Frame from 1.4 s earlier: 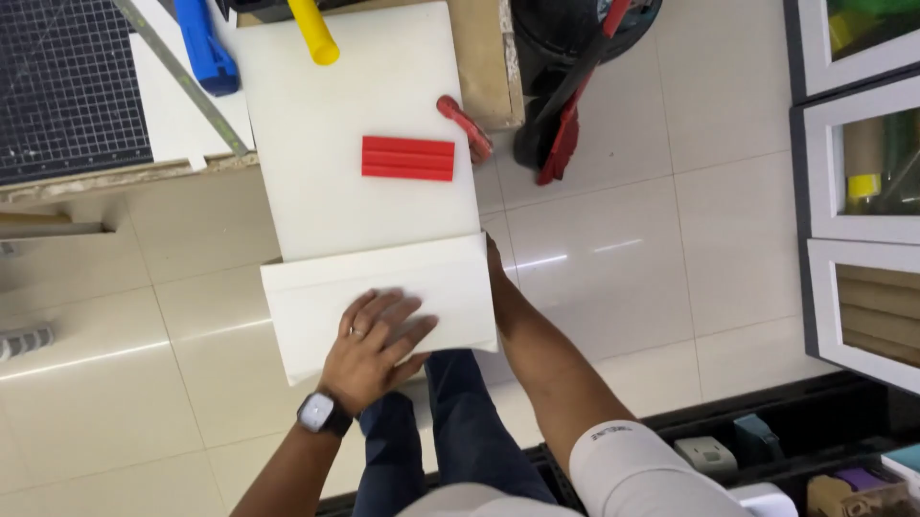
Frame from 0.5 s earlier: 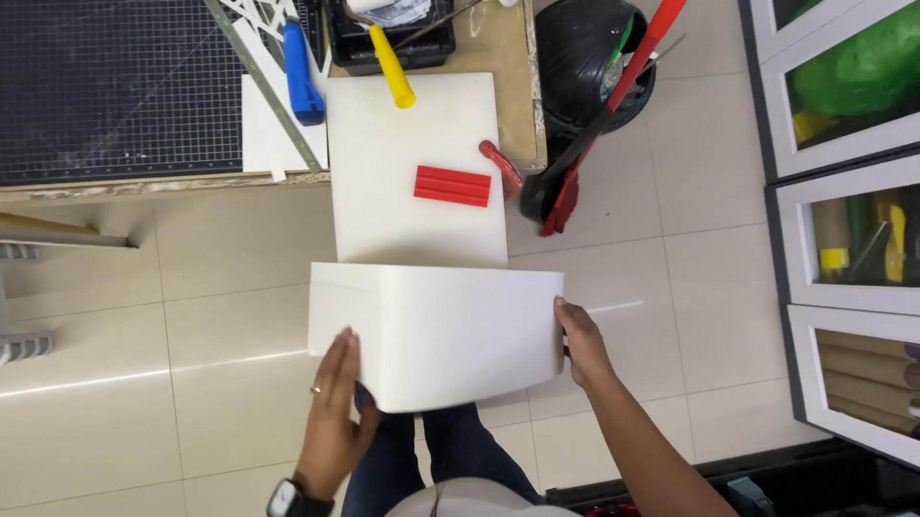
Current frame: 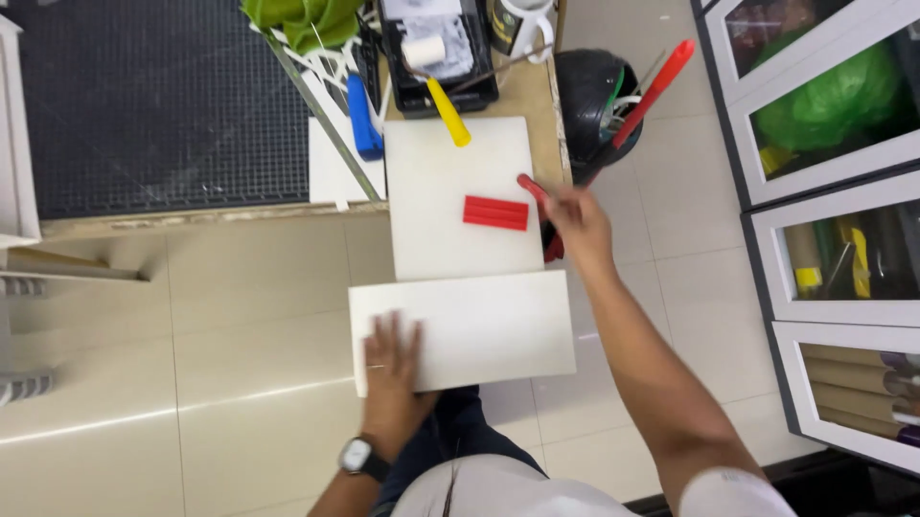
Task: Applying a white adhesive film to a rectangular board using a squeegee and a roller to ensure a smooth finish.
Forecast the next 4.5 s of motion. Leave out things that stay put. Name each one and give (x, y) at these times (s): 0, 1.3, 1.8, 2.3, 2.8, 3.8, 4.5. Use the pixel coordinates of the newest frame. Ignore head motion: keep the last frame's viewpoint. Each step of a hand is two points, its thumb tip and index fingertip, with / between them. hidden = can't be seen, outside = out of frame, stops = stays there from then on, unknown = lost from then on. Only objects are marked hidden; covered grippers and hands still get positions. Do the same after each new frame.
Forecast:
thin brown paintbrush: (497, 69) (539, 16) (735, 244) (624, 319) (609, 313) (591, 319) (595, 371)
left hand: (431, 391)/(419, 322) (466, 358)/(496, 319) (461, 342)/(455, 327) (518, 370)/(540, 350) (533, 357)/(546, 315) (505, 359)/(523, 318) (502, 359)/(523, 318)
right hand: (547, 201)/(556, 193) (529, 6)/(513, 24) (778, 241)/(748, 239) (624, 320)/(609, 321) (597, 311)/(592, 318) (591, 322)/(587, 329) (597, 365)/(594, 376)

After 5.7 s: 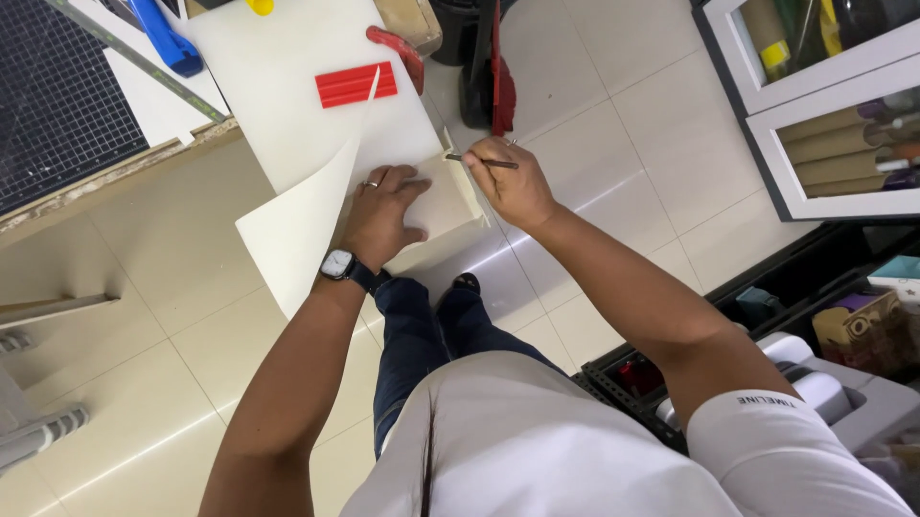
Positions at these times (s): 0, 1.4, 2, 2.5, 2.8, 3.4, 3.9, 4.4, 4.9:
cardboard box partly wrapped in white paper: (374, 227) (354, 222) (355, 227) (366, 225) (360, 225) (365, 222) (367, 232) (354, 234) (351, 234)
thin brown paintbrush: (482, 161) outside hidden hidden hidden hidden hidden hidden hidden
red ribbed squeegee: (355, 85) (355, 85) (356, 83) (426, 84) (487, 182) (470, 141) (529, 199) (468, 178) (452, 157)
left hand: (422, 235)/(429, 185) (390, 224)/(384, 187) (413, 252)/(401, 196) (435, 224)/(413, 183) (442, 215)/(427, 172) (445, 216)/(430, 171) (469, 236)/(490, 190) (463, 222)/(471, 198) (462, 219)/(469, 198)
right hand: (467, 154)/(472, 161) outside (374, 66)/(367, 57) (427, 89)/(430, 69) (481, 176)/(482, 167) (469, 150)/(472, 141) (529, 197)/(529, 184) (480, 174)/(466, 166) (466, 160)/(449, 152)

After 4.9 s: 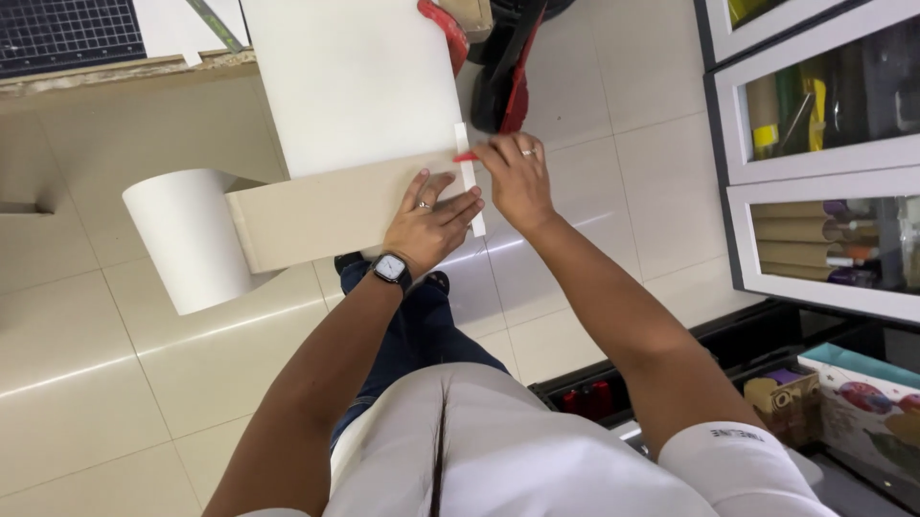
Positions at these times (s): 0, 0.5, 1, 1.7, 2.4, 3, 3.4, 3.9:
red ribbed squeegee: (467, 157) (465, 145) (473, 202) (475, 188) (473, 208) (478, 214) (482, 220) (413, 111)
left hand: (470, 222)/(483, 202) (468, 224)/(481, 207) (447, 232)/(444, 198) (445, 232)/(442, 200) (444, 231)/(441, 198) (444, 229)/(442, 196) (445, 227)/(442, 193) (423, 230)/(424, 208)
right hand: (486, 163)/(471, 151) (488, 151)/(472, 134) (491, 216)/(475, 201) (493, 189)/(479, 179) (493, 208)/(476, 196) (502, 222)/(486, 210) (497, 229)/(486, 208) (420, 125)/(407, 86)

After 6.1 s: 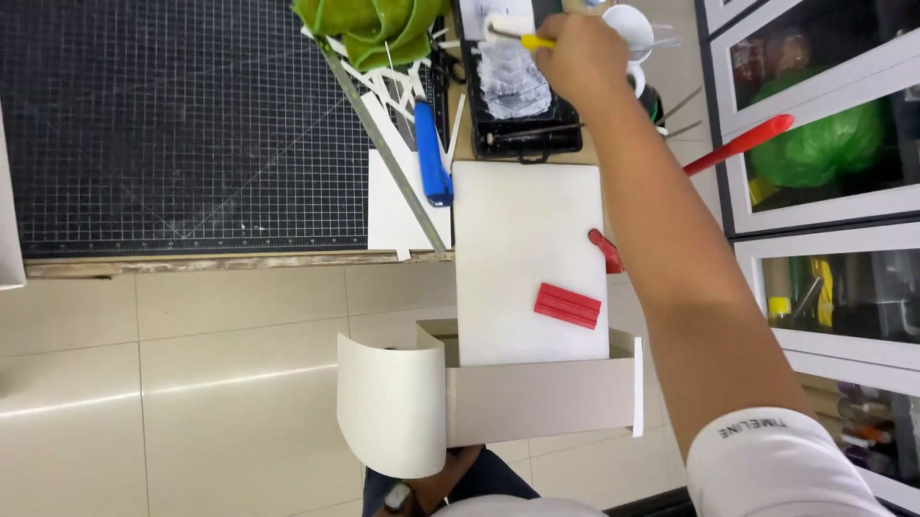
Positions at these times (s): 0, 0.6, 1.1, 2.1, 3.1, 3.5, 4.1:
cardboard box partly wrapped in white paper: (535, 399) (549, 400) (555, 402) (558, 402) (557, 396) (558, 398) (554, 390)
small roller with yellow handle: (532, 40) (525, 46) (553, 87) (617, 457) (535, 467) (539, 469) (630, 465)
left hand: outside/(463, 491) (501, 449)/(478, 405) (503, 445)/(470, 403) (501, 444)/(444, 407) (484, 460)/(455, 417) (489, 448)/(457, 415) (493, 439)/(450, 405)
right hand: (540, 49)/(544, 38) (531, 58)/(535, 48) (565, 90)/(568, 86) (634, 466)/(618, 458) (561, 480)/(543, 467) (572, 479)/(555, 468) (654, 476)/(639, 465)

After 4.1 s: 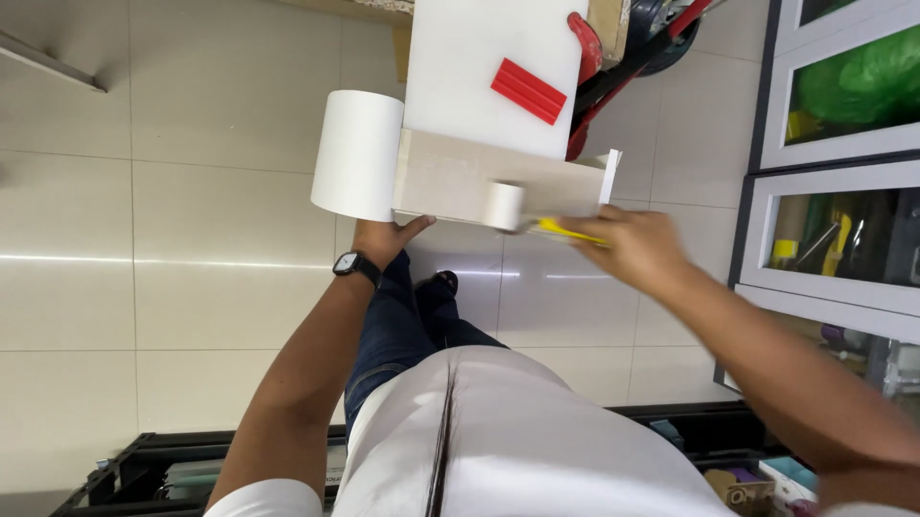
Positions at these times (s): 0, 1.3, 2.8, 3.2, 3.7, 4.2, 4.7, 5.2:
small roller with yellow handle: (549, 225) (499, 163) (400, 164) (425, 181) (495, 228) (562, 206) (589, 251) outside
left hand: (428, 218)/(392, 183) (432, 213)/(400, 177) (433, 215)/(399, 177) (431, 209)/(392, 167) (427, 214)/(404, 169) (415, 213)/(403, 175) (416, 219)/(400, 172) (431, 209)/(412, 163)
right hand: (572, 238)/(558, 226) (519, 177)/(506, 169) (395, 205)/(411, 176) (419, 218)/(433, 195) (495, 244)/(507, 229) (557, 235)/(565, 218) (595, 259)/(596, 249) outside

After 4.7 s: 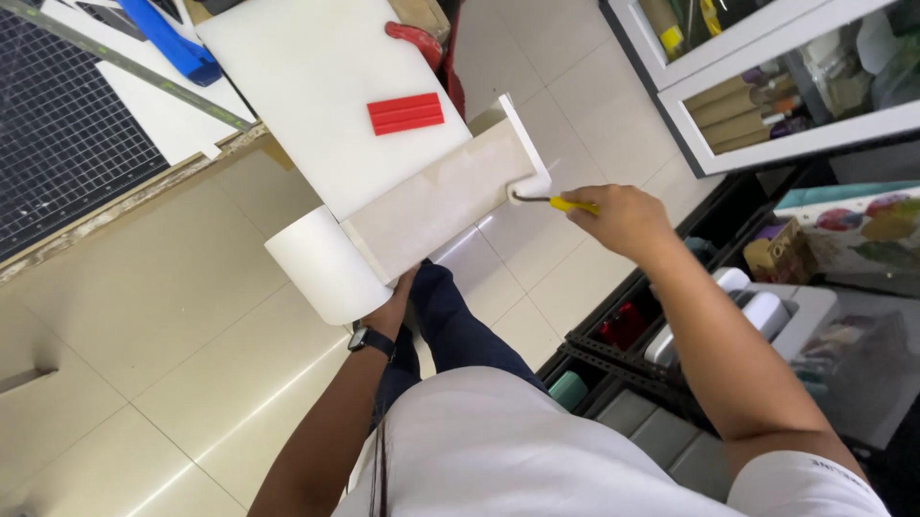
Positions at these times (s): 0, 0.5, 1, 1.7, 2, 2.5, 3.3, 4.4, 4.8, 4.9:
small roller with yellow handle: (561, 204) outside outside outside outside (565, 190) (570, 187) (568, 180) (576, 188) (591, 189)
left hand: (412, 276)/(370, 252) (418, 262)/(374, 240) (416, 257)/(369, 244) (420, 258)/(377, 244) (424, 256)/(376, 237) (425, 259)/(377, 244) (423, 265)/(381, 250) stops
right hand: (570, 208)/(563, 197) outside outside outside outside (576, 206)/(571, 187) (583, 212)/(578, 190) (582, 201)/(574, 180) (589, 205)/(582, 184) (608, 210)/(600, 193)

